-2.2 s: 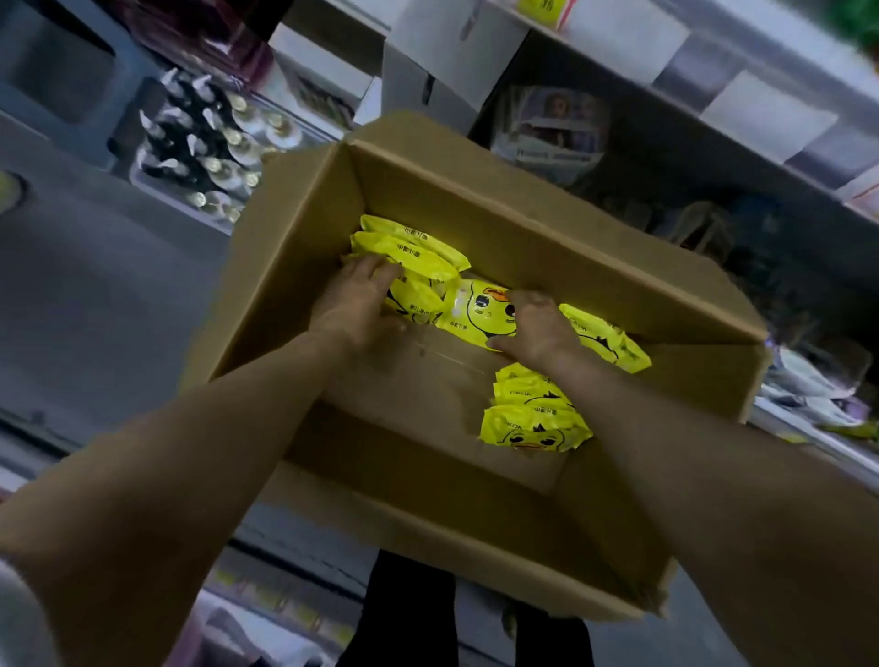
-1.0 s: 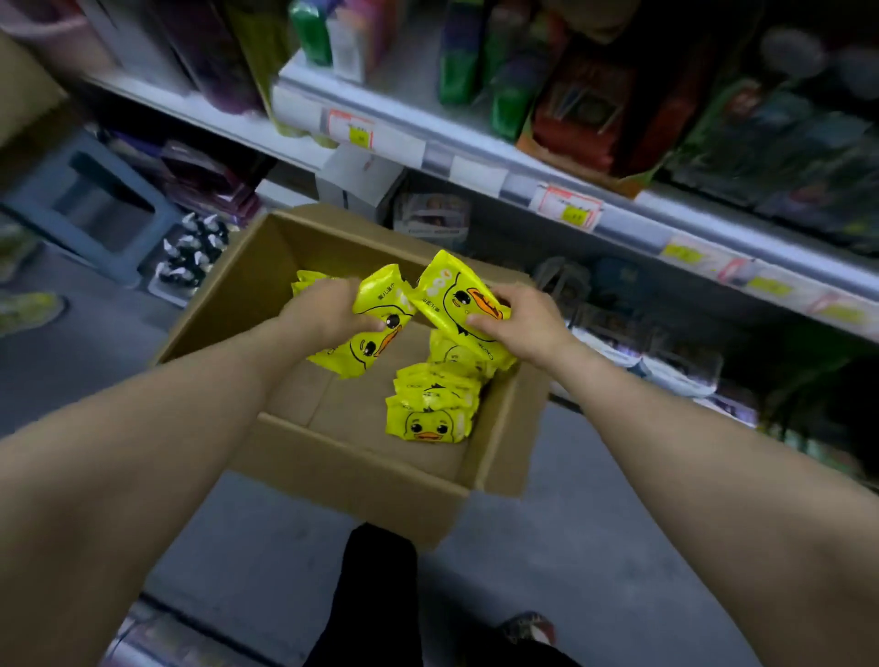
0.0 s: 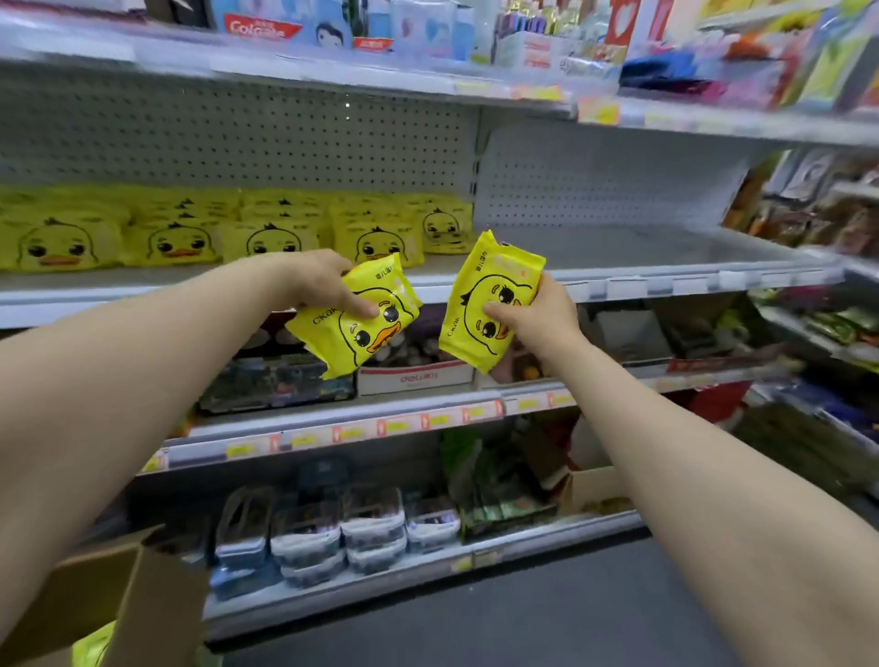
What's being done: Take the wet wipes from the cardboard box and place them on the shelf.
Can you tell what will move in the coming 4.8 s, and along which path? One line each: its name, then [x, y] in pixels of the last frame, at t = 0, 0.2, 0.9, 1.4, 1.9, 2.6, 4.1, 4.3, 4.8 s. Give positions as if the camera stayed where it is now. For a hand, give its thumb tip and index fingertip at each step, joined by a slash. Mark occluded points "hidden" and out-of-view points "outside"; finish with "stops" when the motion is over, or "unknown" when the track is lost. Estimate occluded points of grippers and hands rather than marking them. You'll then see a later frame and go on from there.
yellow duck wet wipes pack: [357, 316] [408, 286] [451, 236] [471, 250] [474, 249] [466, 238] [455, 214] [450, 216] [451, 221]
yellow duck wet wipes pack: [490, 300] [527, 278] [535, 225] [544, 253] [548, 254] [545, 243] [461, 236] [461, 241] [459, 245]
left hand: [381, 319]/[369, 306] [430, 291]/[413, 279] [465, 233]/[446, 223] [487, 246]/[469, 230] [477, 259]/[453, 225] [465, 241]/[444, 226] [454, 228]/[435, 215] [444, 240]/[427, 224] [445, 258]/[426, 239]
right hand: [482, 307]/[504, 286] [526, 281]/[547, 256] [541, 222]/[554, 212] [551, 255]/[567, 237] [548, 258]/[553, 243] [545, 245]/[545, 240] [458, 234]/[454, 218] [456, 234]/[455, 215] [462, 254]/[455, 220]

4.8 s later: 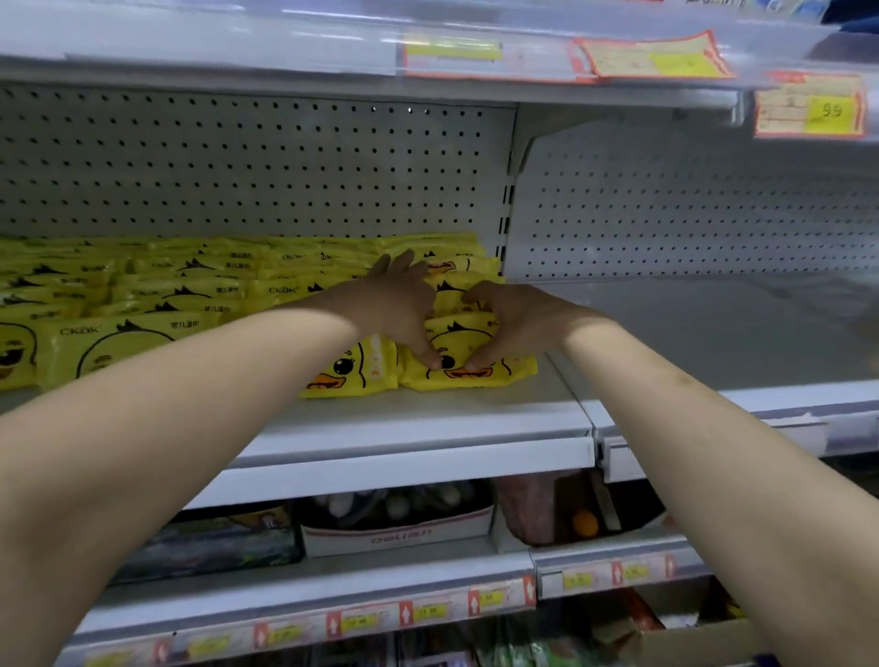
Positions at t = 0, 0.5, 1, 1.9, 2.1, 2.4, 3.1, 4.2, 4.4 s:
yellow duck wet wipes pack: [453, 303] [445, 285] hidden hidden hidden hidden hidden hidden hidden
yellow duck wet wipes pack: [464, 351] [446, 325] [475, 316] stops
left hand: [438, 371]/[415, 323] [424, 333]/[390, 261] [303, 458]/[217, 385] unknown
right hand: [466, 371]/[463, 296] [475, 319]/[477, 264] [387, 393]/[375, 313] unknown

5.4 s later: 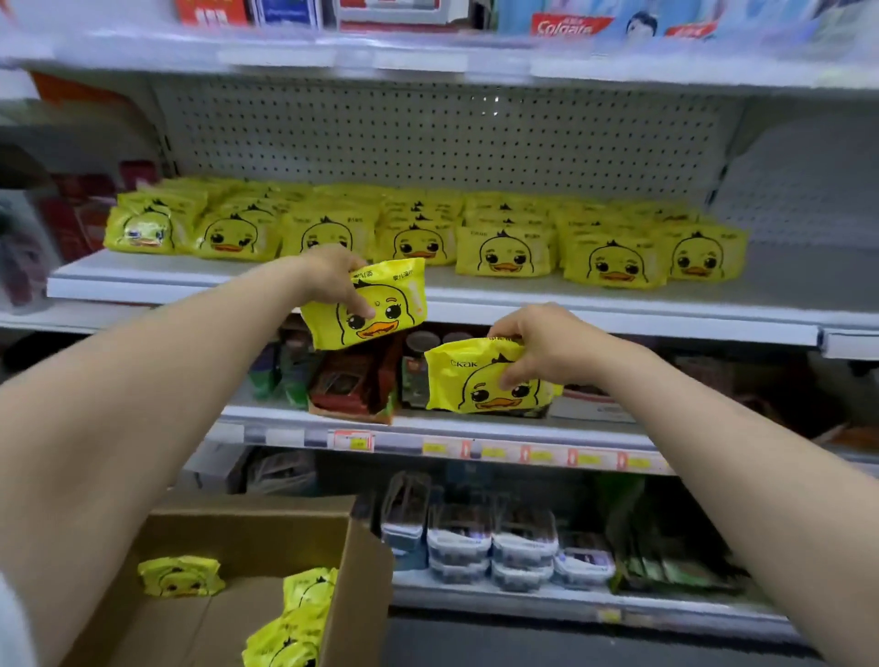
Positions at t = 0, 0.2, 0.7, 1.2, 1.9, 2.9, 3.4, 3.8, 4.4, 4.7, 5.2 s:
yellow duck wet wipes pack: [368, 305] [394, 273] [415, 252] stops
yellow duck wet wipes pack: [489, 377] [507, 341] [514, 295] [484, 270] [326, 254] stops
yellow duck wet wipes pack: [181, 576] [181, 576] [181, 576] [181, 576] [181, 576] [181, 576] [181, 576] [181, 576] [185, 578] [183, 619] [180, 605]
yellow duck wet wipes pack: [282, 652] [282, 652] [282, 652] [282, 652] [282, 652] [282, 652] [282, 652] [282, 652] [276, 666] outside [256, 637]
left hand: [375, 322]/[364, 289] [401, 285]/[391, 251] [422, 253]/[424, 222] [452, 211]/[442, 201] [308, 253]/[309, 212] [248, 410]/[232, 348] [163, 539]/[160, 475] [134, 589]/[149, 545] [171, 594]/[181, 564] [166, 619]/[170, 612] [164, 588]/[176, 582]
right hand: [495, 390]/[491, 360] [510, 355]/[503, 317] [516, 299]/[509, 275] [480, 275]/[477, 243] [412, 240]/[409, 203] [362, 387]/[347, 339] [239, 520]/[238, 478] [232, 610]/[249, 587] outside/[301, 624] outside/[303, 649] [236, 634]/[273, 598]

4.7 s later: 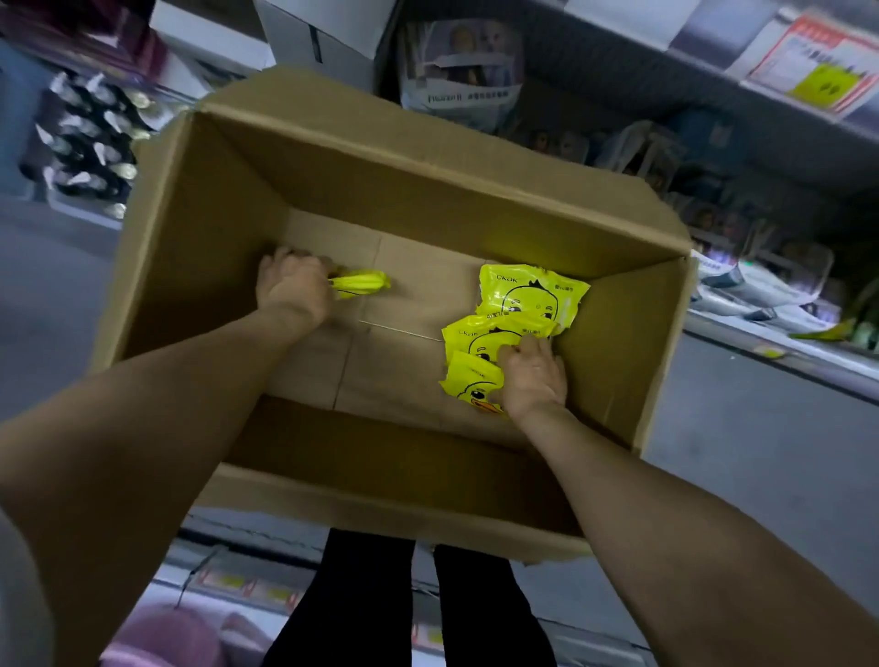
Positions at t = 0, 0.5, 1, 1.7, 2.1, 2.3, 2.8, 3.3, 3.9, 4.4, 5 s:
yellow duck wet wipes pack: [346, 285] [406, 355] [617, 545] hidden hidden hidden hidden hidden hidden hidden hidden
yellow duck wet wipes pack: [478, 382] [534, 425] outside hidden hidden hidden hidden hidden hidden hidden hidden
yellow duck wet wipes pack: [488, 337] [488, 337] [488, 337] [488, 337] [488, 337] [488, 337] [488, 337] [488, 337] [488, 337] [488, 337] [501, 353]
left hand: [330, 288]/[328, 274] [386, 339]/[397, 323] outside/[675, 477] unknown
right hand: [490, 393]/[503, 359] [517, 429]/[547, 368] outside unknown

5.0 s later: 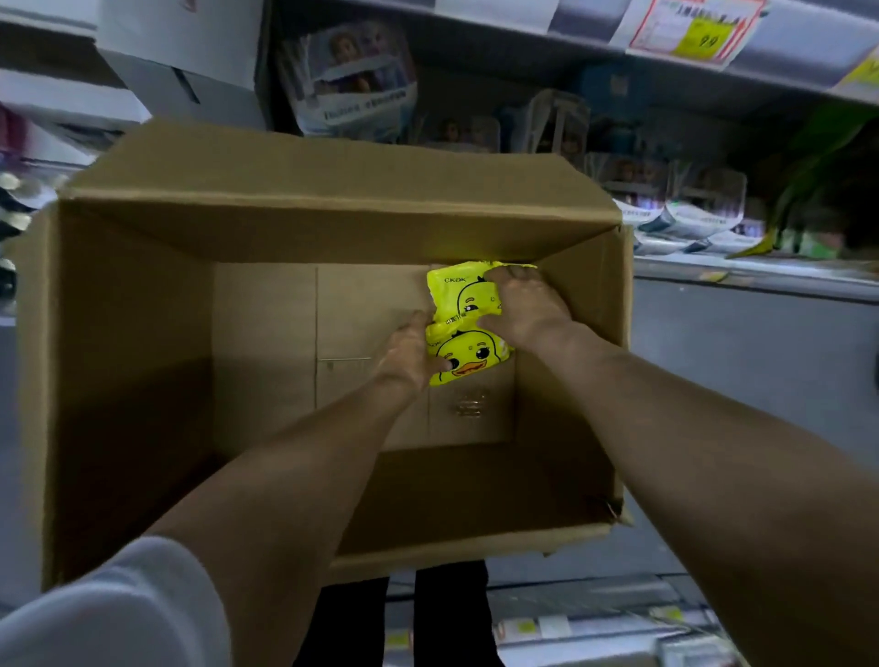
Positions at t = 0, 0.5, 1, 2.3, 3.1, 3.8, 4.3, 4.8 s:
yellow duck wet wipes pack: [468, 353] [378, 386] [363, 406] hidden hidden hidden hidden hidden
yellow duck wet wipes pack: [470, 292] [449, 332] [455, 353] hidden hidden hidden hidden hidden
left hand: [444, 370]/[430, 323] [362, 403]/[355, 347] [380, 402]/[367, 383] unknown
right hand: [479, 321]/[489, 275] [458, 354]/[471, 302] [451, 376]/[479, 339] unknown

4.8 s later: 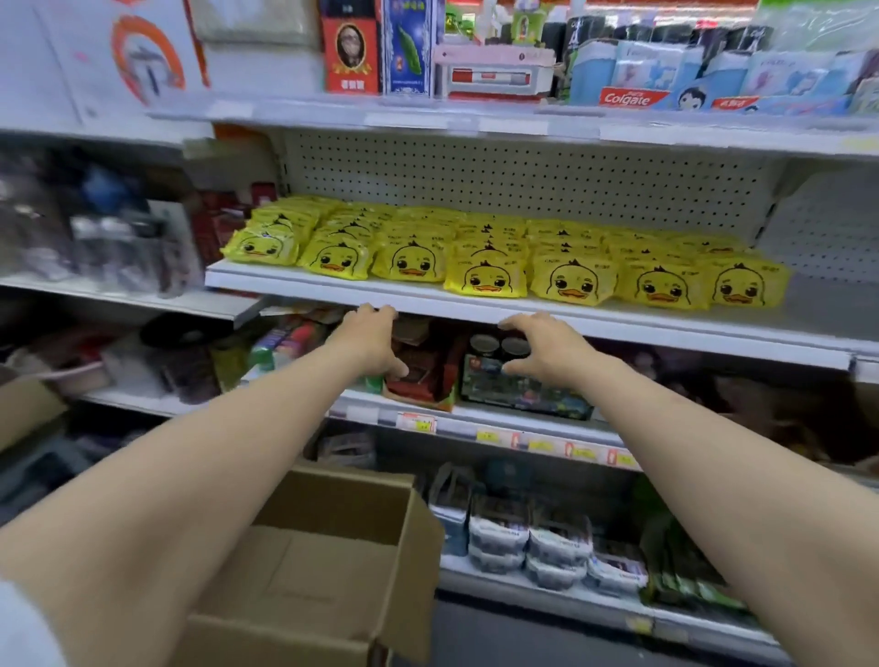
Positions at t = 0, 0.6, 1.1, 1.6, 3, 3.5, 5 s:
yellow duck wet wipes pack: [262, 246] [262, 246] [262, 246] [265, 246] [305, 247] [306, 246] [294, 243]
left hand: [409, 373]/[392, 313] [211, 353]/[224, 297] [190, 326]/[188, 284] [235, 253]/[232, 209] [277, 254]/[289, 194] [279, 251]/[293, 194] [265, 222]/[263, 215]
right hand: [500, 369]/[500, 322] [306, 369]/[311, 310] [248, 323]/[265, 285] [255, 250]/[267, 216] [291, 251]/[304, 195] [295, 248]/[307, 195] [299, 226]/[304, 215]

